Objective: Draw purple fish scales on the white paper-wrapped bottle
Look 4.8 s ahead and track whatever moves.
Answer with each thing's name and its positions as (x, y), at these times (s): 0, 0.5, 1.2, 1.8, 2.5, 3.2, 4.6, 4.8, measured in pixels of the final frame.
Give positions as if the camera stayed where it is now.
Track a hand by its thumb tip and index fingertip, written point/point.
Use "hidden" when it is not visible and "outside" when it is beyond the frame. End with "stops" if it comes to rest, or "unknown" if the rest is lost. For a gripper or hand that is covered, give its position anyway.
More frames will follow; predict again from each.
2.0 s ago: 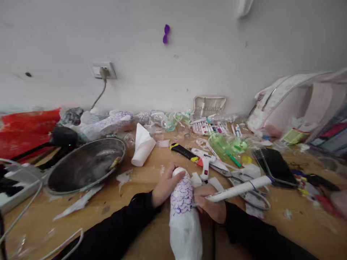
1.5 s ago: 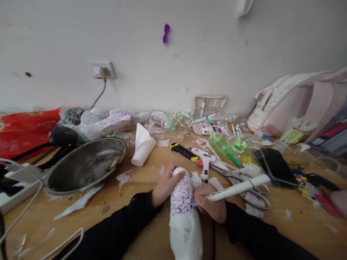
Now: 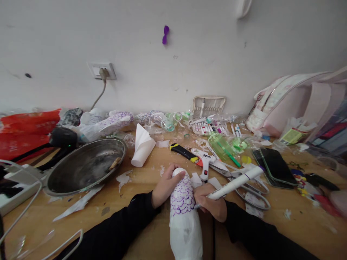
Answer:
white marker with purple tip: (230, 186) (230, 187) (230, 186) (227, 183) (234, 194) (232, 194) (233, 188) (231, 194)
left hand: (184, 171)/(182, 171) (184, 171)/(182, 171) (184, 171)/(182, 171) (184, 171)/(182, 172) (184, 172)/(182, 170) (185, 172)/(183, 172) (180, 170)/(177, 166) (178, 172)/(181, 166)
right hand: (195, 195)/(207, 211) (194, 198)/(206, 211) (192, 199)/(206, 208) (195, 197)/(206, 207) (194, 199)/(204, 214) (192, 204)/(203, 214) (196, 194)/(204, 209) (192, 199)/(203, 212)

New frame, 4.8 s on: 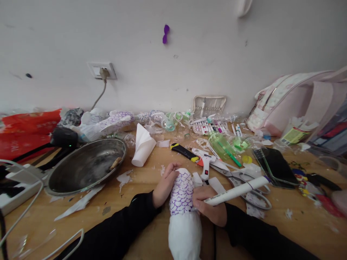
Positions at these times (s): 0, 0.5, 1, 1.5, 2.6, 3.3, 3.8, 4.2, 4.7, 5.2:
white marker with purple tip: (232, 194) (235, 203) (232, 193) (229, 189) (232, 191) (233, 193) (232, 192) (234, 194) (232, 191) (231, 190)
right hand: (193, 199)/(203, 212) (188, 207)/(201, 215) (191, 203)/(205, 210) (192, 200)/(204, 209) stops

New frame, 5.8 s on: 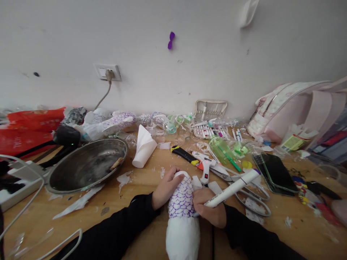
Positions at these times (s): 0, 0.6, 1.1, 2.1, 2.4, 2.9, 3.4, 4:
white marker with purple tip: (229, 191) (231, 191) (228, 187) (230, 205) (233, 212) (233, 215) (234, 205) (235, 212)
right hand: (194, 205)/(205, 213) (194, 201)/(206, 212) (193, 200)/(204, 212) (190, 209)/(200, 218) (189, 214)/(197, 220) (190, 221)/(198, 222) (193, 213)/(203, 220) (190, 219)/(200, 222)

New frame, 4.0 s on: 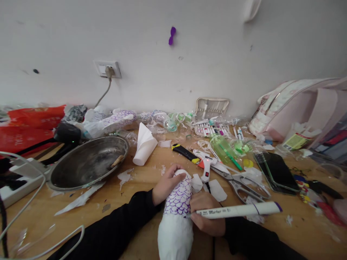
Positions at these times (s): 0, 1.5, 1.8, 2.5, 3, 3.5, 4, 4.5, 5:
white marker with purple tip: (236, 211) (239, 208) (237, 202) (235, 196) (242, 204) (237, 210) (240, 214) (237, 204) (236, 202)
right hand: (190, 217)/(201, 220) (194, 213)/(204, 219) (194, 210)/(207, 214) (193, 204)/(206, 211) (196, 205)/(208, 217) (192, 214)/(202, 220) (192, 216)/(203, 218) (193, 211)/(206, 215) (193, 209)/(206, 214)

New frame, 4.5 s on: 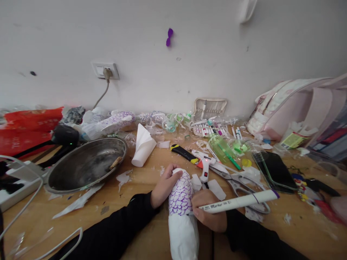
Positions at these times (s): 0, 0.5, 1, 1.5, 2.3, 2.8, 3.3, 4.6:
white marker with purple tip: (235, 203) (234, 202) (233, 197) (234, 196) (233, 195) (235, 197) (233, 195) (235, 201)
right hand: (192, 211)/(205, 215) (192, 210)/(205, 214) (193, 208)/(204, 216) (194, 204)/(205, 218) (193, 201)/(203, 216) (193, 201)/(202, 216) (194, 200)/(203, 217) (191, 205)/(201, 214)

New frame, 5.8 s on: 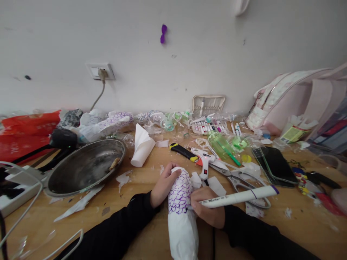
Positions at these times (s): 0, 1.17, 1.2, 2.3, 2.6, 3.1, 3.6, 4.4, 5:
white marker with purple tip: (235, 198) (236, 199) (235, 199) (235, 200) (232, 196) (230, 191) (232, 191) (233, 207) (235, 213)
right hand: (190, 201)/(205, 210) (191, 203)/(204, 210) (191, 203)/(203, 210) (192, 206)/(203, 214) (193, 205)/(203, 214) (193, 201)/(204, 213) (192, 200)/(204, 211) (191, 216)/(202, 224) (187, 219)/(199, 222)

